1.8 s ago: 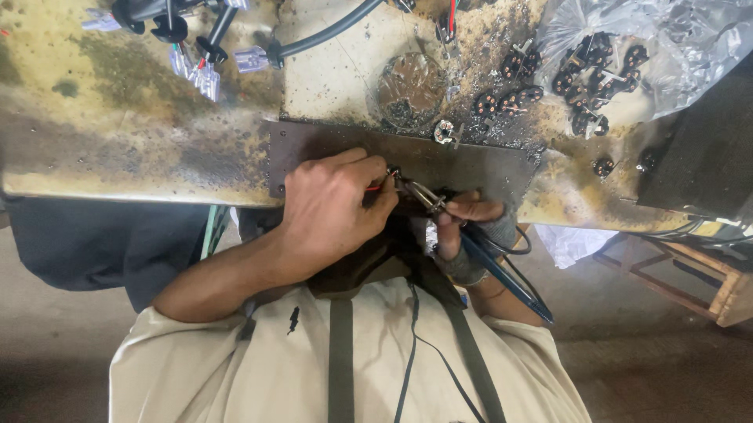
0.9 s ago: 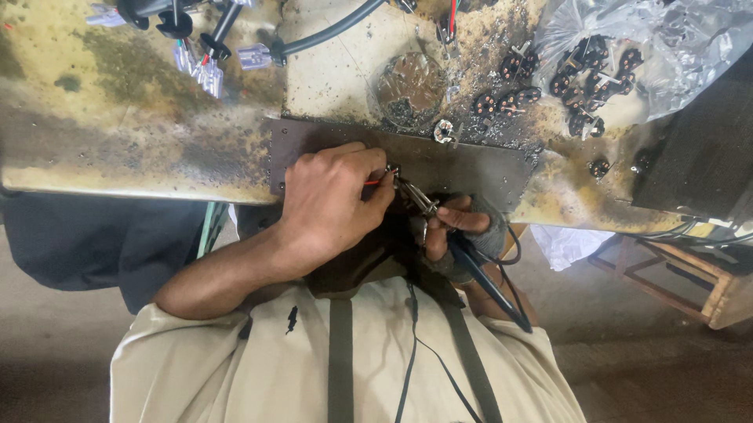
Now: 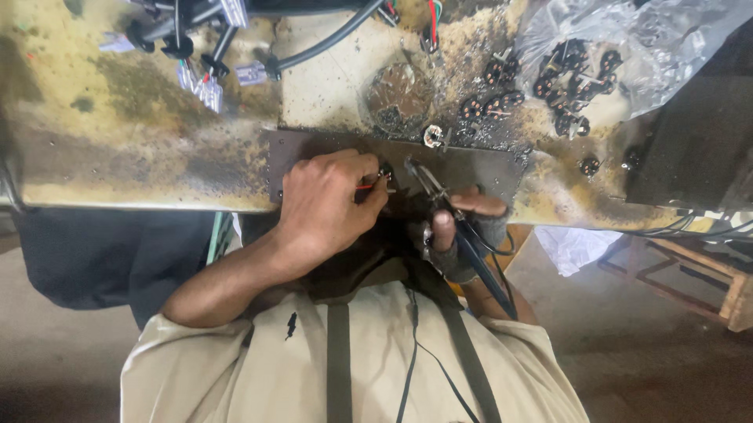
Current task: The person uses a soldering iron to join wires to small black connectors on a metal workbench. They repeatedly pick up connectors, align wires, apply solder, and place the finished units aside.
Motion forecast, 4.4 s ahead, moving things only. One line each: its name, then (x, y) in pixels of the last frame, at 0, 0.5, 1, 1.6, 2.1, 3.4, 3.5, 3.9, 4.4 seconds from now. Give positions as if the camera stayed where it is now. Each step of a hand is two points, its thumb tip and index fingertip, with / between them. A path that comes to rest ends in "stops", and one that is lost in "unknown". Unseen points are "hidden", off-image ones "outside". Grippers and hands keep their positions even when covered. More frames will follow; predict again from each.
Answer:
blue soldering iron: (466, 240) (465, 193) (489, 198) (462, 201) (452, 201) (445, 202) (449, 201) (441, 212) (422, 211)
cable with red and green wires: hidden hidden hidden hidden hidden hidden hidden (366, 164) (367, 184)
small black round connector: (434, 136) (434, 136) (448, 157) (410, 175) (406, 174) (395, 161) (402, 159) (405, 161) (375, 183)
right hand: (444, 208)/(465, 197) (432, 134)/(479, 134) (452, 166)/(498, 155) (415, 174)/(457, 164) (408, 171)/(454, 159) (397, 173)/(423, 166) (410, 176)/(447, 170) (405, 195)/(436, 182) (382, 199)/(396, 186)

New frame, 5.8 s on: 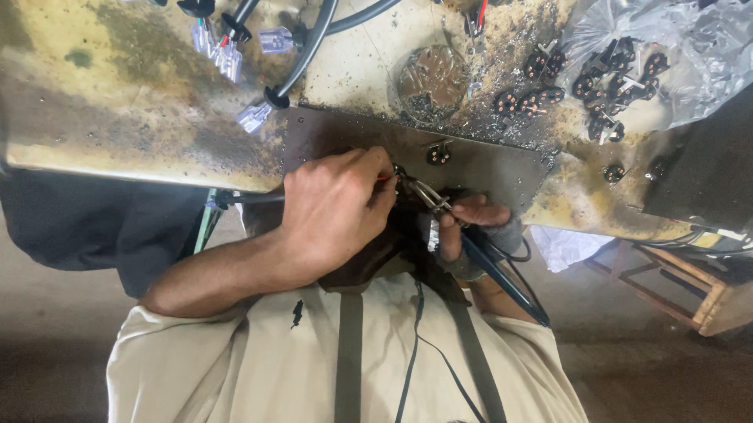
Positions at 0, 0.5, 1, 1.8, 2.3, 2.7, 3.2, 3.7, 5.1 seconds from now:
blue soldering iron: (475, 250) (462, 259) (461, 263) (472, 229) (470, 215) (464, 206) (459, 208) (443, 209) (436, 205)
small black round connector: (438, 154) (438, 154) (438, 154) (438, 154) (425, 166) (415, 176) (416, 172) (415, 169) (397, 151)
left hand: (389, 184)/(380, 178) (391, 186)/(379, 181) (389, 185)/(379, 180) (388, 184)/(378, 176) (396, 183)/(382, 174) (395, 182)/(383, 173) (394, 182)/(382, 174) (394, 175)/(381, 164) outside
right hand: (451, 217)/(469, 214) (445, 218)/(457, 220) (436, 230)/(451, 228) (436, 212)/(457, 200) (428, 185)/(460, 179) (415, 177)/(455, 175) (414, 172)/(456, 171) (405, 177)/(443, 174) (418, 174)/(403, 154)

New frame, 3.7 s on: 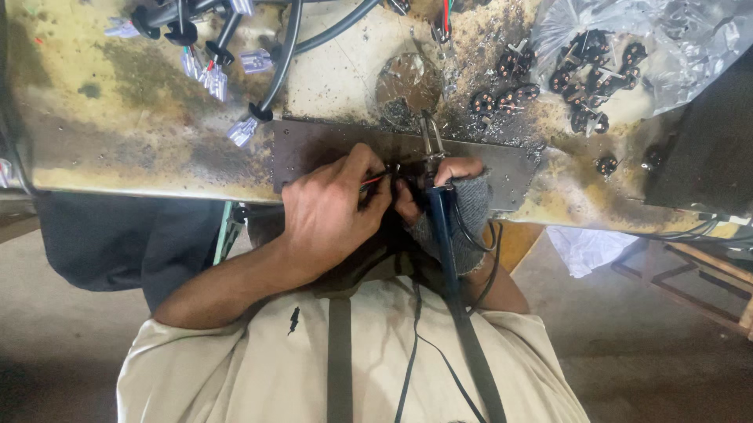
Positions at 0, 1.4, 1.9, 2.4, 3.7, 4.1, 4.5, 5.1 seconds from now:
blue soldering iron: (439, 211) (438, 210) (426, 200) (451, 205) (429, 211) (430, 212) (461, 251) (466, 254)
small black round connector: (406, 174) (396, 160) (381, 153) (390, 154) (382, 180) (383, 182) (390, 186) (391, 183)
left hand: (385, 180)/(371, 171) outside unknown
right hand: (400, 183)/(437, 177) (418, 181)/(403, 162) (389, 179)/(398, 163) (419, 180)/(457, 172) (390, 191)/(411, 189) (405, 187)/(417, 188) (438, 217)/(461, 214) (444, 223)/(455, 221)

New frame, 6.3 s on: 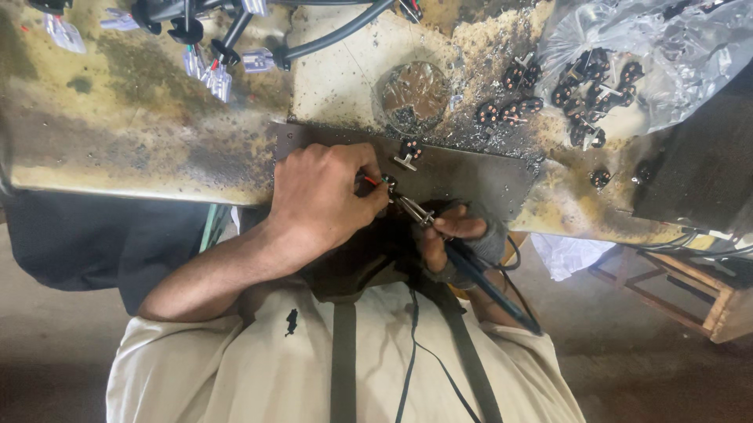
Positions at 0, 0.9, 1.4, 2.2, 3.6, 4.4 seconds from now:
blue soldering iron: (466, 262) (473, 256) (463, 259) (462, 207) (448, 221) (447, 217)
cable with red and green wires: (371, 180) (370, 179) (370, 179) (369, 178) (375, 181) (381, 124)
small black round connector: (409, 150) (409, 150) (409, 150) (409, 150) (411, 184) (413, 184)
left hand: (383, 189)/(370, 179) (383, 190)/(369, 178) (382, 189)/(369, 178) (382, 187)/(369, 175) (388, 184)/(377, 176) (335, 144)/(321, 140)
right hand: (433, 235)/(449, 228) (445, 230)/(459, 224) (437, 225)/(447, 229) (431, 168)/(457, 182) (411, 185)/(451, 188) (404, 178)/(453, 180)

